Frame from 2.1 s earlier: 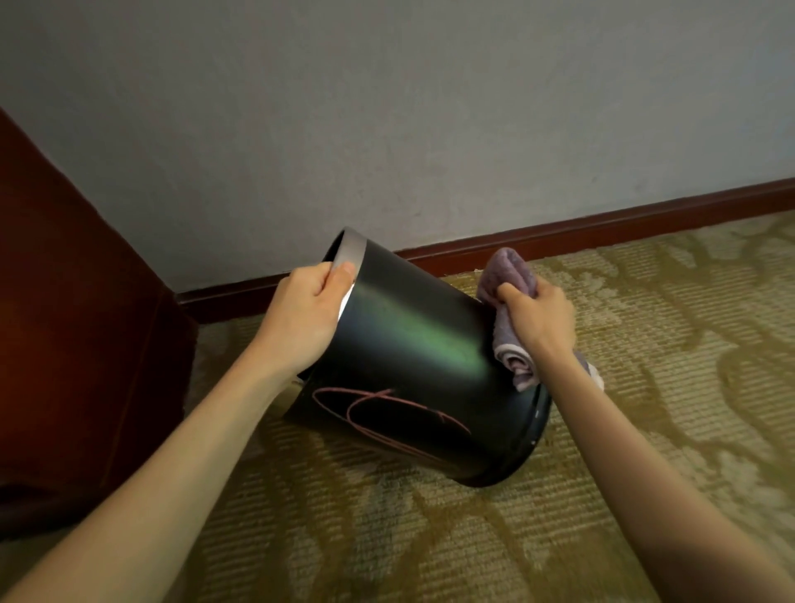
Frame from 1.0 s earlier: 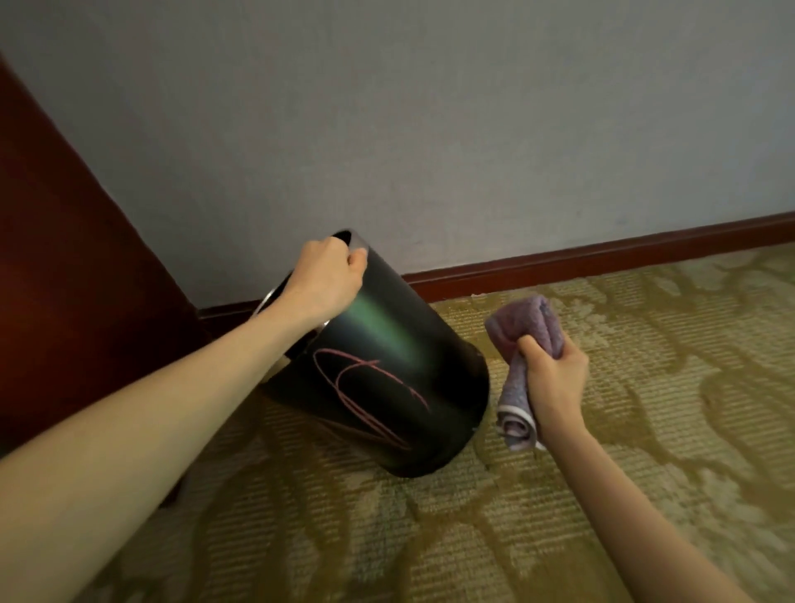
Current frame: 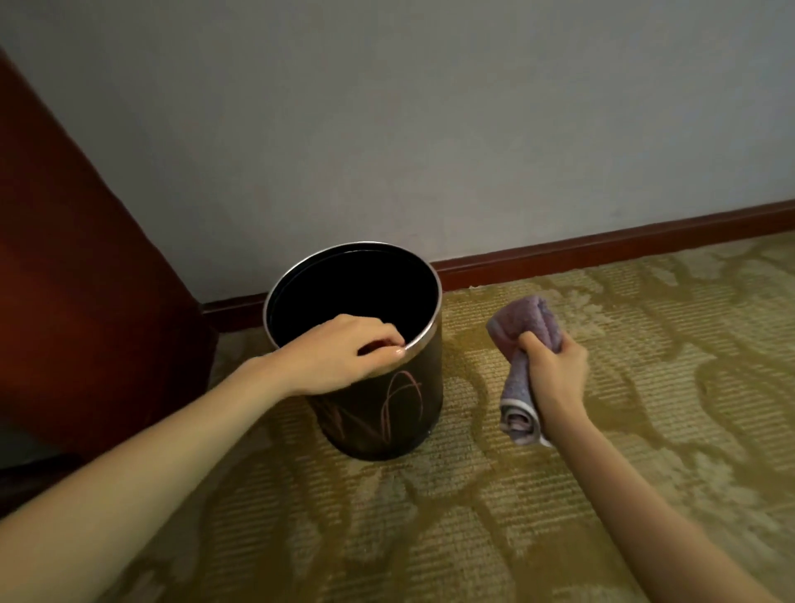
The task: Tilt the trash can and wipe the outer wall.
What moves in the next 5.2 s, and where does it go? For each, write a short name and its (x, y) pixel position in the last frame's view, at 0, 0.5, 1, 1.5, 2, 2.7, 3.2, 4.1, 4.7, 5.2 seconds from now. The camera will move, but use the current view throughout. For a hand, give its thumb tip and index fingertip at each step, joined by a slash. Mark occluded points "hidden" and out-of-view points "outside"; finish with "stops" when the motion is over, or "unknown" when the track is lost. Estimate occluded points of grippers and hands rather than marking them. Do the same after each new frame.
black trash can with silver rim: (360, 346) (358, 350) (360, 350) (364, 347) (339, 348) (319, 345) (320, 340) (327, 333) (321, 330) (320, 334)
folded purple cloth: (523, 363) (489, 378) (515, 380) (534, 370) (470, 333) (423, 352) (423, 321) (426, 325) (413, 331) (415, 323)
left hand: (406, 347)/(408, 349) (358, 380)/(338, 388) (430, 351)/(412, 346) (427, 304)/(410, 325) (304, 291)/(292, 331) (282, 263)/(259, 309) (287, 265)/(268, 310) (308, 248)/(294, 286) (304, 243)/(284, 276) (305, 260)/(284, 291)
right hand: (522, 338)/(520, 342) (489, 357)/(485, 360) (515, 355)/(511, 356) (533, 344)/(530, 347) (467, 309)/(465, 307) (405, 326)/(416, 314) (405, 292)/(413, 296) (414, 297)/(421, 304) (392, 303)/(406, 302) (400, 293)/(404, 299)

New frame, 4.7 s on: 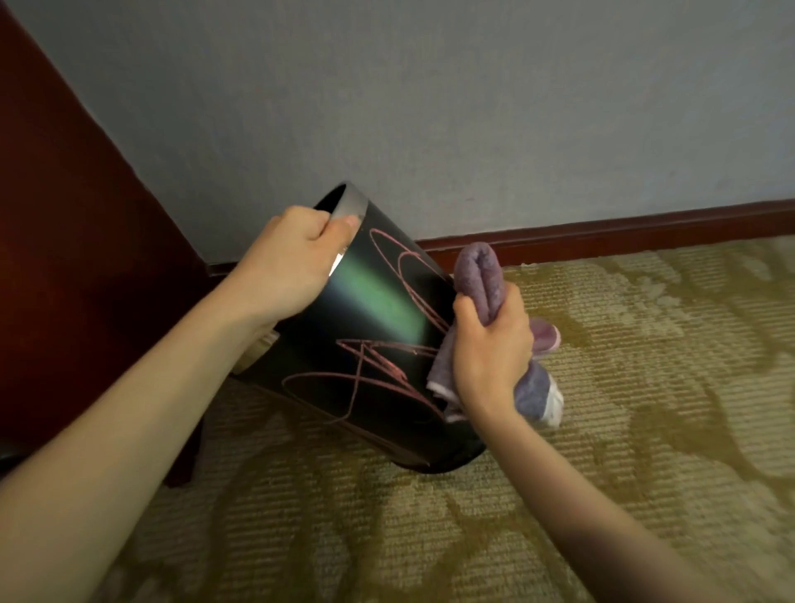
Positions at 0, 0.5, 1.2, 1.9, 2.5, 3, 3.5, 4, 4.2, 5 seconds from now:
black trash can with silver rim: (373, 333) (374, 342) (369, 337) (371, 348) (376, 348) (371, 352) (371, 350) (370, 341) (369, 340) (358, 343)
folded purple cloth: (487, 336) (487, 323) (463, 335) (458, 285) (446, 341) (440, 271) (439, 280) (425, 296) (413, 254) (412, 289)
left hand: (355, 209)/(325, 256) (357, 235)/(327, 279) (352, 217)/(317, 260) (351, 246)/(314, 296) (364, 242)/(322, 292) (364, 253)/(329, 303) (365, 242)/(331, 297) (362, 224)/(345, 280) (344, 234)/(335, 283) (343, 243)/(329, 292)
right hand: (464, 298)/(476, 294) (470, 282)/(474, 290) (437, 292)/(459, 275) (434, 238)/(444, 249) (418, 293)/(444, 265) (417, 220)/(425, 236) (420, 230)/(429, 240) (393, 239)/(408, 241) (390, 201)/(400, 219) (383, 233)/(402, 231)

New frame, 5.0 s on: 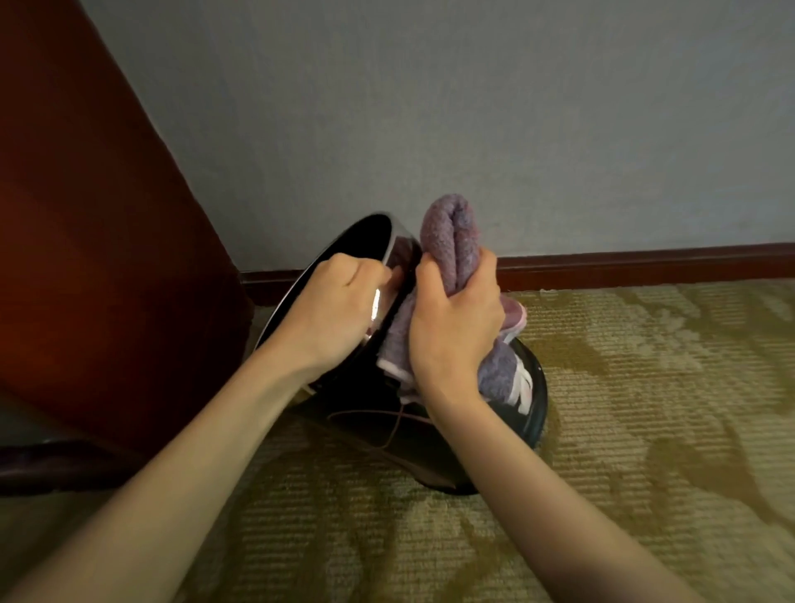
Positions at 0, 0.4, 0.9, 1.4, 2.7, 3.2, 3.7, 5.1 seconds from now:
black trash can with silver rim: (397, 356) (415, 359) (404, 361) (399, 358) (412, 360) (426, 361) (503, 380) (465, 398)
folded purple cloth: (450, 308) (455, 257) (438, 252) (439, 272) (505, 325) (539, 369) (642, 423) (611, 416)
left hand: (390, 262)/(374, 307) (412, 273)/(401, 321) (394, 274)/(378, 321) (369, 264)/(364, 309) (366, 250)/(341, 280) (412, 252)/(392, 287) (654, 357)/(599, 403) (505, 324)/(453, 374)
right hand: (428, 256)/(442, 254) (438, 209)/(444, 224) (412, 210)/(420, 216) (417, 218)/(425, 231) (493, 301)/(493, 296) (528, 340)/(534, 340) (649, 386)/(644, 400) (609, 382)/(605, 393)

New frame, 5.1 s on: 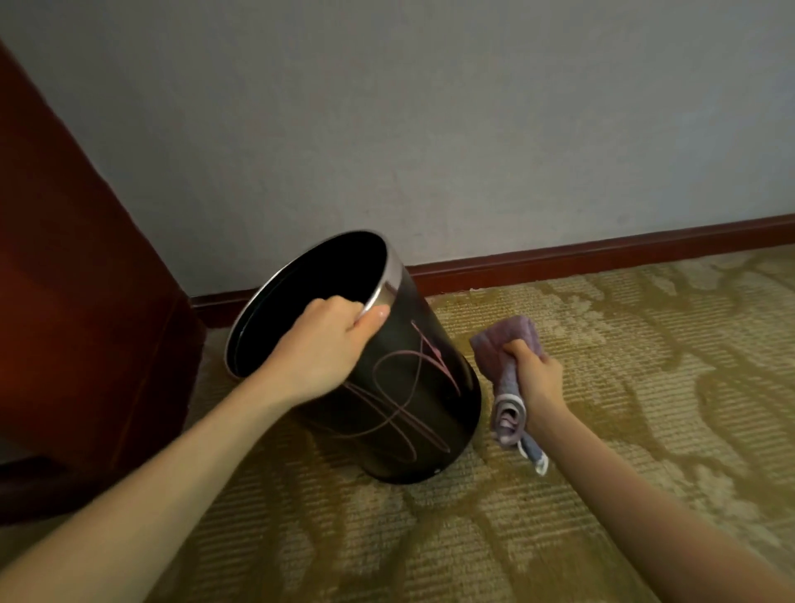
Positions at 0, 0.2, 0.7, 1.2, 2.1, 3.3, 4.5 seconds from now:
black trash can with silver rim: (363, 361) (350, 370) (318, 362) (287, 364) (304, 357) stops
folded purple cloth: (509, 378) (480, 361) (432, 359) (401, 363) (415, 343) (391, 334) (353, 336)
left hand: (387, 298)/(353, 344) (355, 273)/(328, 320) (282, 256)/(287, 287) (249, 260)/(259, 289) (282, 251)/(286, 276) (284, 257)/(287, 283) (280, 250)/(259, 284)
right hand: (504, 350)/(504, 360) (475, 331)/(474, 336) (410, 330)/(417, 315) (365, 343)/(393, 312) (389, 312)/(401, 298) (366, 298)/(374, 296) (318, 298)/(342, 273)

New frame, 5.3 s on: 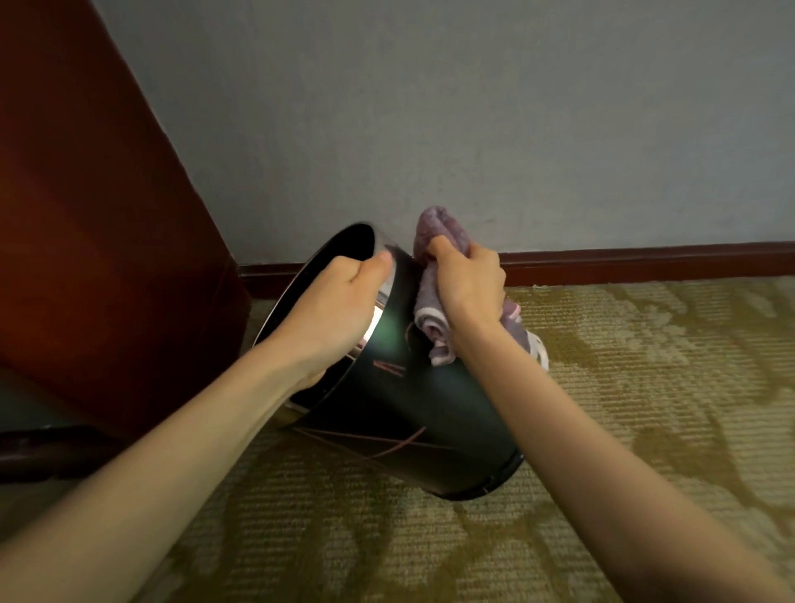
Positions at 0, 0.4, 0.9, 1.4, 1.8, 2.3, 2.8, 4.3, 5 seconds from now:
black trash can with silver rim: (397, 368) (408, 360) (400, 362) (390, 366) (392, 366) (398, 369) (408, 355) (378, 372) (399, 380)
folded purple cloth: (450, 286) (452, 323) (436, 261) (451, 299) (490, 326) (497, 347) (510, 327) (493, 367) (498, 341)
left hand: (383, 244)/(374, 307) (408, 232)/(418, 273) (393, 240)/(407, 282) (339, 238)/(350, 260) (344, 234)/(342, 241) (359, 262)/(340, 286) (389, 300)/(401, 287) (323, 246)/(305, 295) (348, 264)/(325, 323)
right hand: (432, 233)/(435, 245) (437, 264)/(455, 255) (396, 211)/(410, 227) (429, 265)/(436, 272) (477, 301)/(477, 302) (468, 313)/(476, 304) (494, 293)/(500, 298) (466, 338)/(482, 321) (483, 302)/(487, 306)

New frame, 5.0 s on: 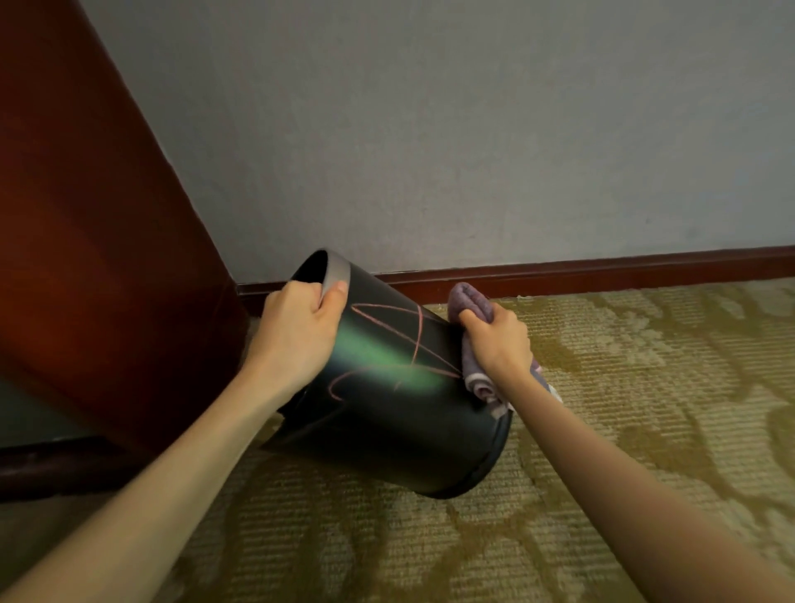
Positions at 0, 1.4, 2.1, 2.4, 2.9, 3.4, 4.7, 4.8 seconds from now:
black trash can with silver rim: (385, 378) (394, 375) (396, 368) (396, 375) (385, 373) (375, 372) (414, 359) (411, 357)
folded purple cloth: (479, 346) (471, 329) (456, 348) (453, 313) (436, 324) (420, 322) (475, 285) (475, 283)
left hand: (337, 276)/(317, 328) (378, 269)/(366, 326) (379, 257)/(363, 308) (389, 277)/(371, 330) (365, 261)/(343, 306) (353, 264)/(337, 315) (382, 306)/(374, 349) (370, 327)/(357, 367)
right hand: (464, 309)/(469, 314) (445, 281)/(456, 292) (431, 300)/(443, 293) (428, 261)/(440, 276) (411, 278)/(427, 270) (397, 271)/(408, 264) (469, 249)/(472, 258) (469, 247)/(470, 254)

